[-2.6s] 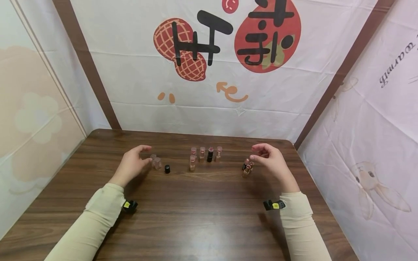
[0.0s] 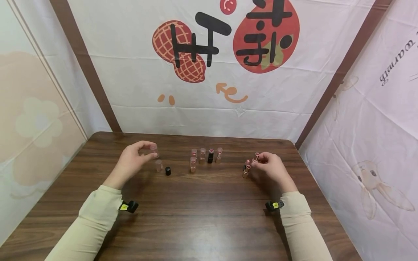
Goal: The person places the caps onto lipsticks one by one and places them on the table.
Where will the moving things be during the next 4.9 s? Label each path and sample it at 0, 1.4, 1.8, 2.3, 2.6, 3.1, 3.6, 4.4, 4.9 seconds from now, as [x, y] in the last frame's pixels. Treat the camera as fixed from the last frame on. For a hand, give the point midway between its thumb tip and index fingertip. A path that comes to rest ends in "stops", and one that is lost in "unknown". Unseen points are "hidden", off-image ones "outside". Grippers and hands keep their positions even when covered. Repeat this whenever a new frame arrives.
clear lipstick cap: [154, 151] [179, 165] [189, 174] [195, 180] [195, 181] [196, 182] [195, 180] [195, 180] [203, 172]
rose-gold lipstick: [255, 159] [206, 178] [200, 189] [199, 192] [198, 190] [199, 189] [198, 186] [197, 186] [203, 178]
left hand: [148, 150] [174, 168] [184, 176] [189, 182] [190, 183] [190, 184] [189, 182] [189, 182] [183, 174]
right hand: [245, 163] [197, 184] [190, 193] [188, 195] [188, 193] [189, 191] [188, 188] [187, 189] [194, 182]

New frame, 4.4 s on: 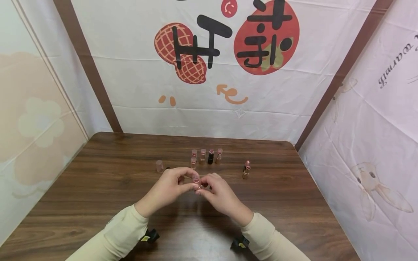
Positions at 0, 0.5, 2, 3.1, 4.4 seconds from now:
clear lipstick cap: [196, 180] [203, 172] [203, 162] stops
rose-gold lipstick: [198, 186] [203, 178] [203, 167] stops
left hand: [190, 182] [184, 174] [149, 158] [151, 161] [154, 165]
right hand: [188, 189] [194, 182] [194, 167] [197, 164] [220, 161]

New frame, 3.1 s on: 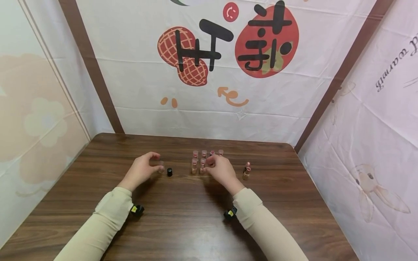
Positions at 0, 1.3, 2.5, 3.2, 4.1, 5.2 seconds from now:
clear lipstick cap: [161, 167] [162, 164] [162, 155] [165, 154] [170, 154] [184, 164]
rose-gold lipstick: [247, 173] hidden [248, 171] [248, 170] [252, 155] [214, 172]
left hand: [153, 161] [156, 165] [155, 156] [158, 157] [162, 158] [175, 167]
right hand: [198, 165] [221, 161] [239, 175] [238, 177] [242, 159] [204, 178]

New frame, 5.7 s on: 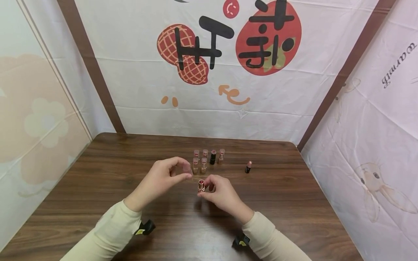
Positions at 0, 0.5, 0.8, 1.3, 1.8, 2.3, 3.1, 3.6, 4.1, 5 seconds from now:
clear lipstick cap: [187, 170] [195, 179] [196, 180] [196, 180] [197, 181] [197, 182] [202, 174] [215, 162] [216, 157] [213, 163]
rose-gold lipstick: [201, 186] [198, 192] [198, 191] [198, 189] [197, 188] [198, 189] [201, 181] [212, 167] [214, 161] [212, 167]
left hand: [182, 173] [189, 180] [191, 182] [191, 182] [192, 183] [192, 184] [189, 180] [176, 170] [169, 164] [163, 162]
right hand: [192, 190] [188, 195] [188, 194] [188, 192] [188, 192] [188, 192] [192, 185] [202, 172] [205, 164] [203, 168]

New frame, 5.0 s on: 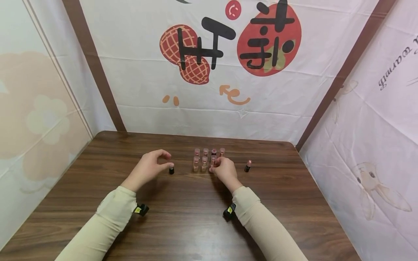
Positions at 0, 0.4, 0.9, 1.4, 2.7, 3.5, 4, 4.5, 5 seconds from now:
black lipstick cap: [171, 170] [171, 171] [171, 169] [172, 169] [175, 168] [185, 168] [187, 167] stops
pink lipstick with black base: [248, 166] [248, 166] [248, 166] [248, 166] [248, 166] [248, 166] [249, 165] [245, 156] [227, 161]
left hand: [164, 161] [164, 163] [164, 166] [164, 167] [168, 168] [178, 169] [179, 168] [179, 167] [183, 169]
right hand: [203, 167] [203, 168] [207, 163] [218, 162] [240, 154] [238, 166] [239, 166] [234, 159] [216, 164]

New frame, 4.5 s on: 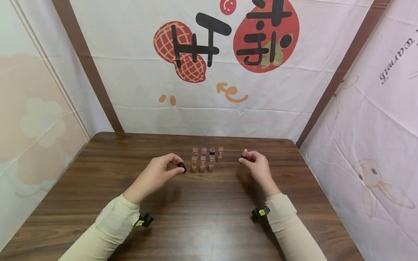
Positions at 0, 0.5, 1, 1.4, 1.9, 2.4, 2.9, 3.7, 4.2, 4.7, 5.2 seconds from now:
black lipstick cap: [182, 167] [185, 168] [190, 174] [193, 177] [196, 180] [197, 181] [198, 184] [205, 176] [228, 155] [225, 156] [223, 157]
pink lipstick with black base: [244, 155] [224, 160] [204, 181] [199, 187] [198, 189] [198, 188] [199, 190] [204, 183] [225, 162] stops
left hand: [176, 168] [179, 170] [184, 175] [187, 178] [190, 181] [191, 182] [192, 185] [190, 183] [186, 179] [180, 171] [177, 169]
right hand: [233, 158] [214, 164] [194, 184] [188, 191] [187, 193] [187, 192] [188, 194] [195, 185] [214, 164] stops

